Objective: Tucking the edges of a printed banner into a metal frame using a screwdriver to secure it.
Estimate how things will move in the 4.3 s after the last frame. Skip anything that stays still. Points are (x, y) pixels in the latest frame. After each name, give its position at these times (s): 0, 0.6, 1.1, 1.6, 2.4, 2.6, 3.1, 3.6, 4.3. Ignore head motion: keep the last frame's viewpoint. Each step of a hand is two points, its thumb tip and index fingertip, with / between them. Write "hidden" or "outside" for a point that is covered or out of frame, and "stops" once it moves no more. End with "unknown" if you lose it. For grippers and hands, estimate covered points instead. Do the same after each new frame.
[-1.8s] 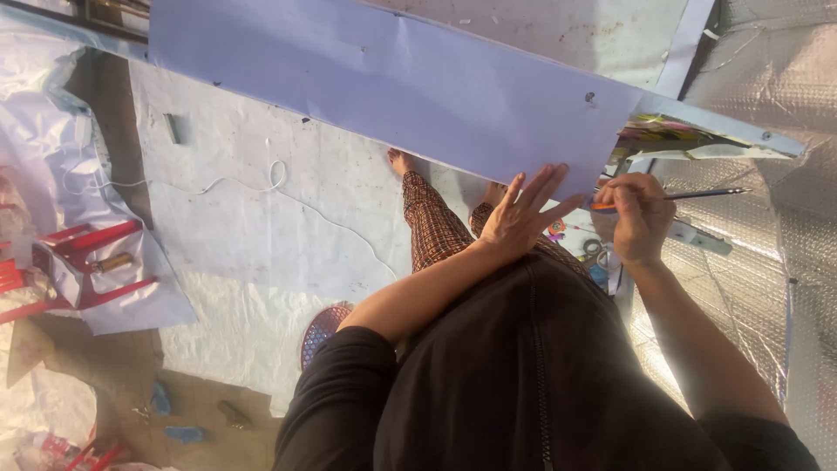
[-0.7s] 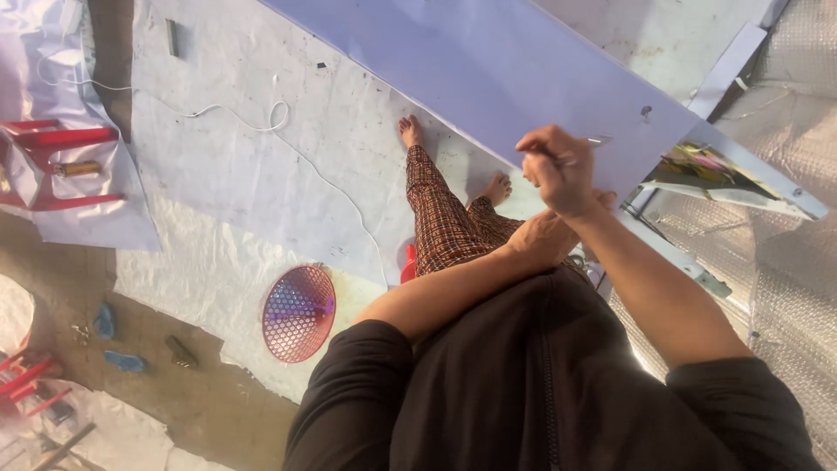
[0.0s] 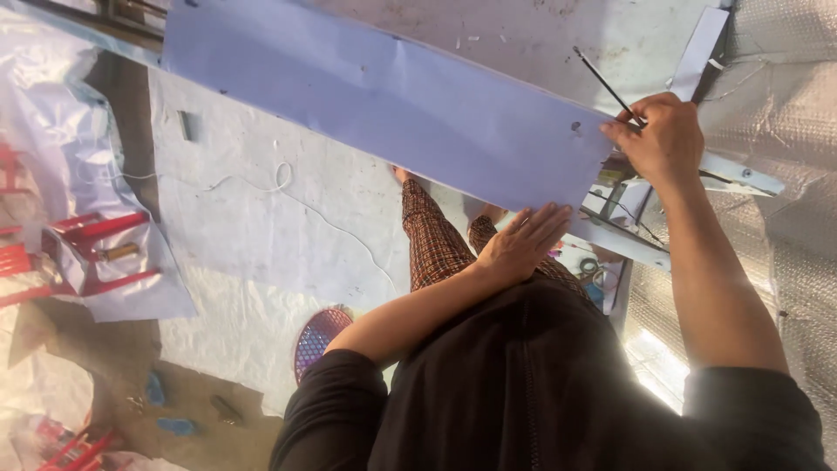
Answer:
blue-handled screwdriver: (636, 118) (624, 101) (633, 100) (641, 105) (504, 66) (510, 62) (514, 58) (678, 149) (642, 198)
left hand: (550, 246)/(568, 221) (542, 241)/(571, 221) (546, 254)/(570, 241) (373, 65)/(383, 44) (390, 51)/(386, 44) (390, 47)/(388, 41) (419, 55)/(427, 33) (500, 101)/(493, 89) (611, 125)/(607, 127)
right hand: (604, 127)/(627, 122) (605, 120)/(622, 124) (608, 120)/(630, 124) (616, 122)/(637, 121) (485, 80)/(494, 78) (483, 79)/(495, 79) (489, 79)/(499, 81) (653, 149)/(651, 146) (614, 196)/(611, 203)

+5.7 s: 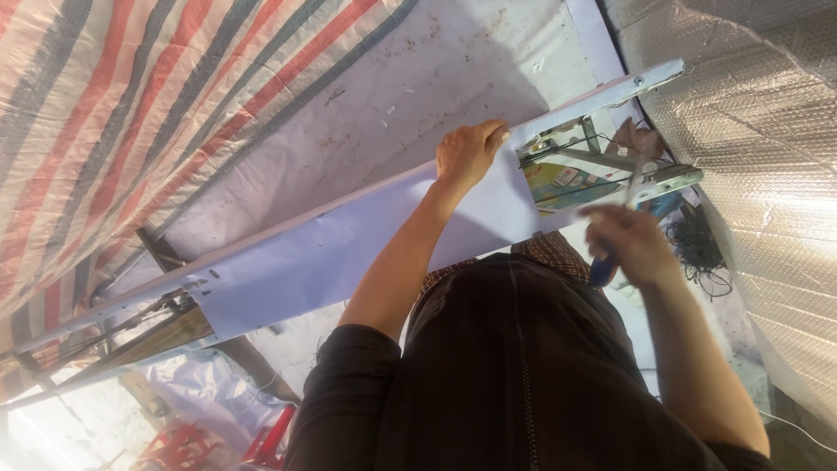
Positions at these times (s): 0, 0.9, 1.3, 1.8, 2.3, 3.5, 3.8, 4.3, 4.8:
blue-handled screwdriver: (626, 209) (558, 130) (557, 133) (556, 137) (564, 141) (697, 135) (786, 116) (755, 111) (702, 124)
left hand: (504, 134)/(505, 129) (496, 150)/(504, 115) (501, 150)/(507, 127) (516, 154)/(512, 130) (512, 150)/(511, 130) (532, 152)/(523, 135) (527, 135)/(517, 140) (534, 136)/(521, 128) (494, 142)/(483, 117)
right hand: (590, 218)/(582, 213) (537, 149)/(546, 144) (520, 147)/(524, 152) (531, 141)/(533, 152) (534, 138)/(543, 140) (692, 103)/(685, 114) (765, 93)/(751, 104) (713, 113)/(710, 123) (667, 137)/(657, 142)

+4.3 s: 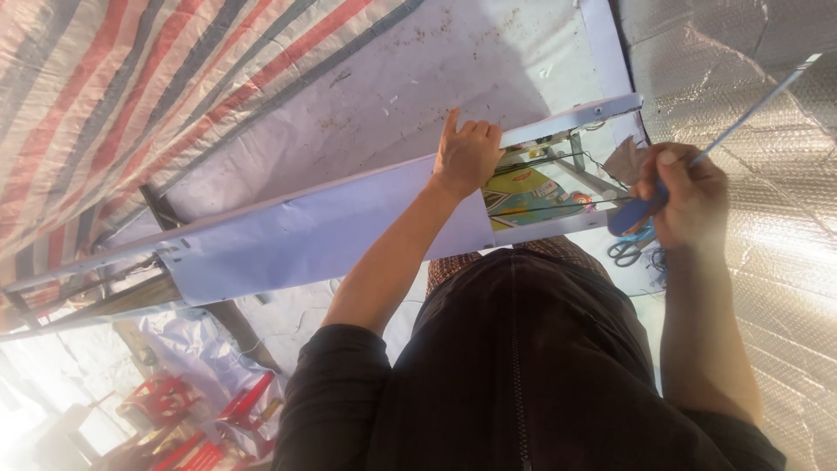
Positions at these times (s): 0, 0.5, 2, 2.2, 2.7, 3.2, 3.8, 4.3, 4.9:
blue-handled screwdriver: (700, 157) (652, 162) (503, 166) (505, 165) (509, 163) (503, 192) (280, 213) (250, 187) (250, 198)
left hand: (502, 148)/(489, 139) (456, 151)/(451, 124) (458, 137)/(463, 145) (457, 136)/(462, 145) (460, 135)/(464, 141) (308, 247)/(298, 241) (290, 284)/(257, 272) (218, 276)/(210, 269) (213, 221)/(203, 224)
right hand: (661, 152)/(657, 162) (619, 169)/(609, 173) (478, 176)/(484, 178) (482, 177)/(486, 177) (486, 180)/(490, 180) (488, 194)/(486, 217) (286, 215)/(276, 212) (249, 195)/(252, 192) (249, 209)/(258, 206)

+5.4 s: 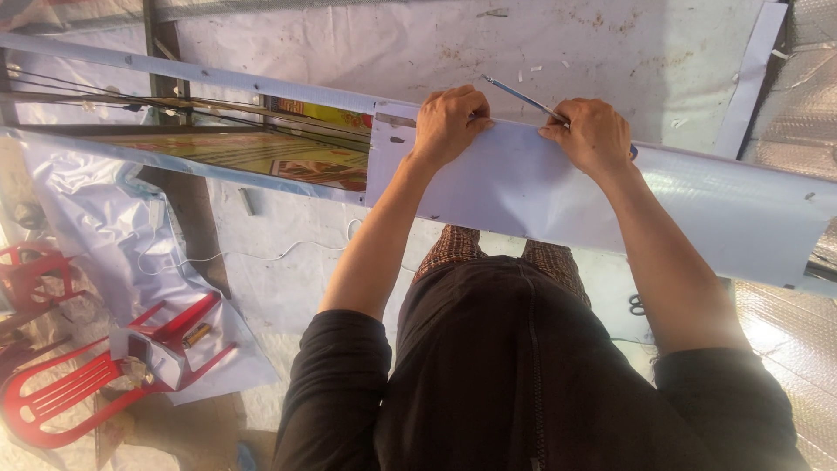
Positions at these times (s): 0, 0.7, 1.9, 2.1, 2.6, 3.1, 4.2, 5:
blue-handled screwdriver: (558, 118) (561, 114) (563, 106) (563, 107) (471, 106) (478, 102) (434, 92) (417, 138)
left hand: (489, 123)/(482, 119) (465, 110)/(439, 113) (426, 107)/(420, 91) (434, 108)/(424, 108) (424, 104)/(422, 104) (388, 107)/(379, 101) (404, 140)/(409, 142) (401, 133)/(401, 139)
right hand: (544, 129)/(556, 134) (542, 131)/(549, 129) (539, 133)/(553, 128) (542, 133)/(552, 128) (449, 117)/(464, 119) (453, 118)/(467, 114) (408, 103)/(422, 106) (413, 139)/(412, 137)

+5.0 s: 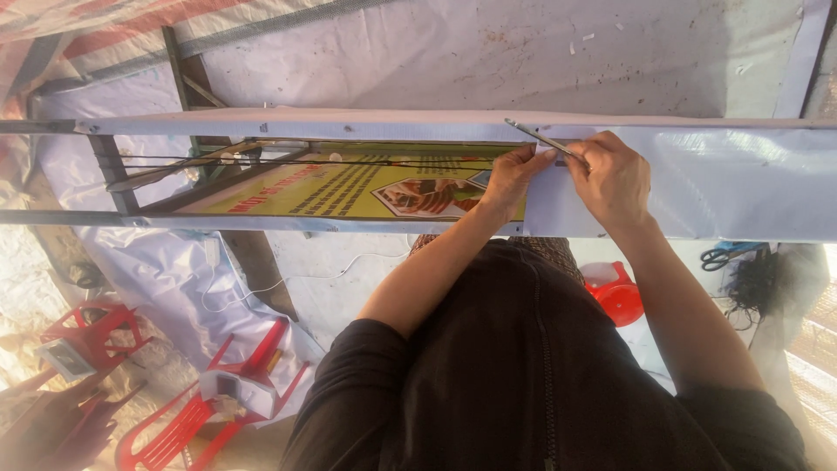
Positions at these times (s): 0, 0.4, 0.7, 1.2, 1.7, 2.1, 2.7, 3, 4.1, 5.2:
blue-handled screwdriver: (575, 156) (568, 156) (559, 159) (564, 139) (578, 153) (562, 151) (576, 149) (572, 155) (576, 152) (565, 162)
right hand: (569, 157)/(570, 155) (564, 150)/(566, 155) (560, 153)/(569, 159) (568, 138)/(575, 148) (560, 155)/(566, 147) (555, 143)/(572, 153) (574, 148)/(578, 149) (560, 152)/(568, 154) (575, 152)/(572, 146) (550, 150)/(563, 155)

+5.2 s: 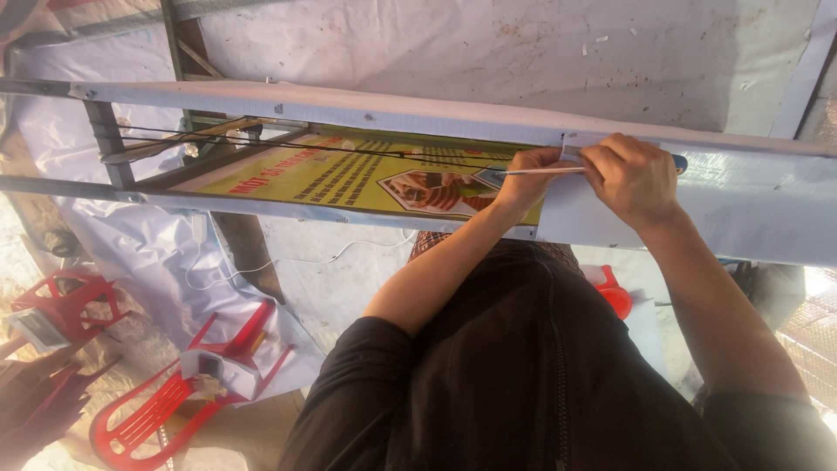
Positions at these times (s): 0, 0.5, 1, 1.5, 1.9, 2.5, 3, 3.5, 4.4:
blue-handled screwdriver: (591, 169) (588, 168) (658, 87) (649, 87) (604, 166) (607, 162) (592, 165) (588, 177) (594, 175)
left hand: (580, 165)/(579, 154) (576, 164)/(577, 157) (572, 164)/(579, 153) (573, 174)/(580, 170) (580, 179)/(578, 169) (574, 179)/(578, 167) (565, 175)/(571, 166) (566, 178)/(573, 170) (566, 178)/(567, 174)
right hand: (577, 155)/(590, 162) (577, 156)/(601, 174) (659, 88)/(663, 89) (646, 82)/(633, 83) (585, 173)/(595, 166) (592, 164)/(602, 162) (583, 163)/(592, 168) (583, 172)/(591, 178) (582, 171)/(589, 172)

